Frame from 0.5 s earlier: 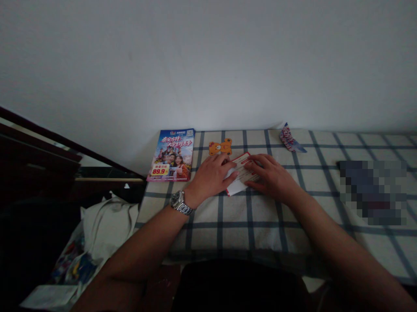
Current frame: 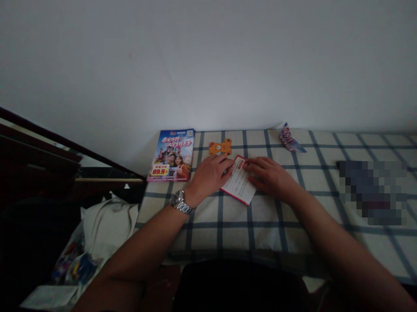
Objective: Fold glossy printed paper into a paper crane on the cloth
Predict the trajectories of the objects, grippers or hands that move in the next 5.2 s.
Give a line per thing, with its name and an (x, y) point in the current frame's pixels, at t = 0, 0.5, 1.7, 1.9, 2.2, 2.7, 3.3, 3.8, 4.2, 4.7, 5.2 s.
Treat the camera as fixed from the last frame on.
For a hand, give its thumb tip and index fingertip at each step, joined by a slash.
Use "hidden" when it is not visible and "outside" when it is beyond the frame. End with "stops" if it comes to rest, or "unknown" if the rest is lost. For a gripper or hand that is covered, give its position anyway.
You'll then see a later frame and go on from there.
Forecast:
left hand: (233, 169)/(233, 165) (234, 175)/(239, 167) (237, 178)/(240, 169) (242, 186)/(247, 175) (244, 192)/(248, 177) (244, 192)/(250, 177) (244, 193)/(249, 177) (243, 193)/(249, 176) (244, 191)/(252, 176) (247, 195)/(252, 177) (246, 196)/(253, 177)
right hand: (251, 178)/(242, 168) (253, 178)/(240, 171) (253, 175)/(249, 168) (252, 175)/(249, 168) (254, 174)/(249, 168) (254, 174)/(248, 168) (261, 173)/(260, 172) (261, 177)/(259, 173) (261, 178)/(262, 174) stops

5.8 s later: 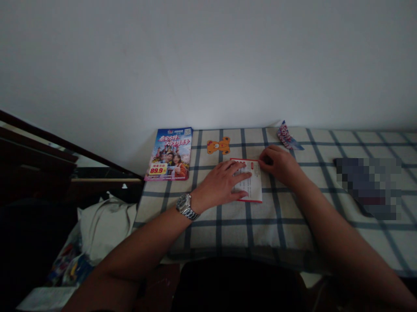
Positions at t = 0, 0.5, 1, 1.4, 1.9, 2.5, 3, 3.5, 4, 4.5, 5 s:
red and white printed paper: (246, 180) (245, 180) (241, 174) (238, 170) (235, 164) (235, 164) (235, 165) (235, 165) (235, 165) (234, 168) (235, 168)
left hand: (245, 194)/(251, 175) (245, 194)/(251, 175) (241, 187)/(247, 169) (238, 181)/(243, 165) (238, 176)/(244, 165) (238, 177)/(244, 165) (237, 177)/(244, 165) (237, 178)/(244, 166) (237, 178)/(244, 166) (241, 185)/(243, 170) (243, 187)/(246, 170)
right hand: (260, 161)/(263, 163) (262, 159)/(263, 161) (258, 164)/(256, 163) (253, 169)/(249, 166) (250, 164)/(246, 161) (250, 163)/(248, 160) (250, 171)/(248, 161) (251, 181)/(247, 161) (251, 181)/(247, 161) (251, 169)/(250, 167) (250, 164)/(251, 164)

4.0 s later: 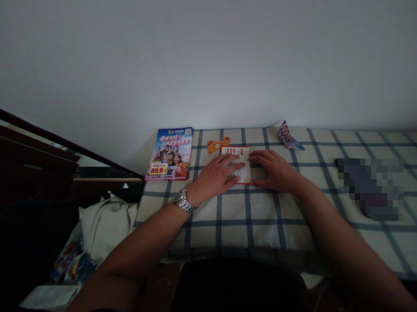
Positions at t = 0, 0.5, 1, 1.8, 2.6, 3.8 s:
left hand: (238, 178)/(244, 166) (242, 185)/(244, 170) (244, 187)/(246, 170) (244, 191)/(249, 174) (244, 190)/(248, 172) (240, 179)/(242, 166)
right hand: (251, 181)/(248, 161) (251, 169)/(250, 167) (251, 165)/(251, 164) (254, 160)/(255, 162) (253, 159)/(253, 159) (246, 186)/(248, 179)

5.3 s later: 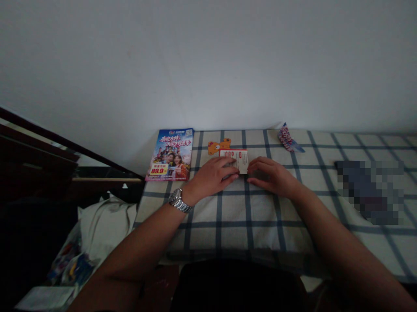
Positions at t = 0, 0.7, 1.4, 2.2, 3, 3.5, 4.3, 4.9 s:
red and white printed paper: (234, 163) (235, 164) (236, 167) (236, 169) stops
left hand: (237, 177)/(238, 173) (232, 173)/(234, 166) (232, 169)/(233, 164) (232, 167)/(234, 159) (233, 169)/(234, 163) stops
right hand: (250, 181)/(249, 177) (253, 174)/(251, 173) (250, 172)/(252, 171) (248, 169)/(247, 161) (246, 170)/(244, 162) (247, 171)/(247, 166) (248, 169)/(249, 162) (249, 165)/(249, 159)

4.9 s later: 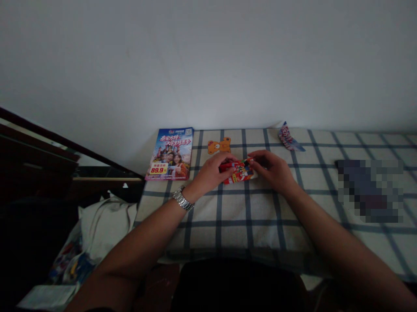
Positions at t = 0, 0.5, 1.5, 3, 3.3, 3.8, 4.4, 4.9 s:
red and white printed paper: (237, 171) (240, 178) (246, 180) stops
right hand: (249, 164)/(249, 158) (250, 165)/(246, 160) (250, 165)/(252, 166) stops

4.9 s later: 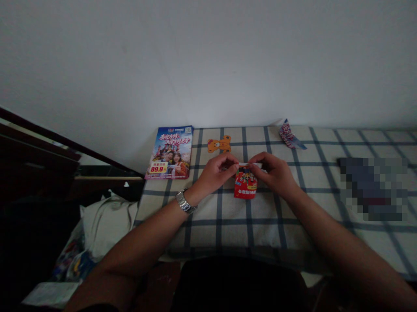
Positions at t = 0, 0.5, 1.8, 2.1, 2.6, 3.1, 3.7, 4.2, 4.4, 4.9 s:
left hand: (242, 167)/(237, 167) (242, 167)/(238, 167) (237, 162)/(232, 164) (238, 162)/(235, 162) (238, 162)/(233, 165) (235, 159)/(231, 162) (236, 159)/(231, 162) (236, 159)/(231, 160) (235, 158)/(234, 155) (236, 160)/(233, 159)
right hand: (249, 166)/(250, 165) (249, 166)/(250, 165) (254, 160)/(252, 165) stops

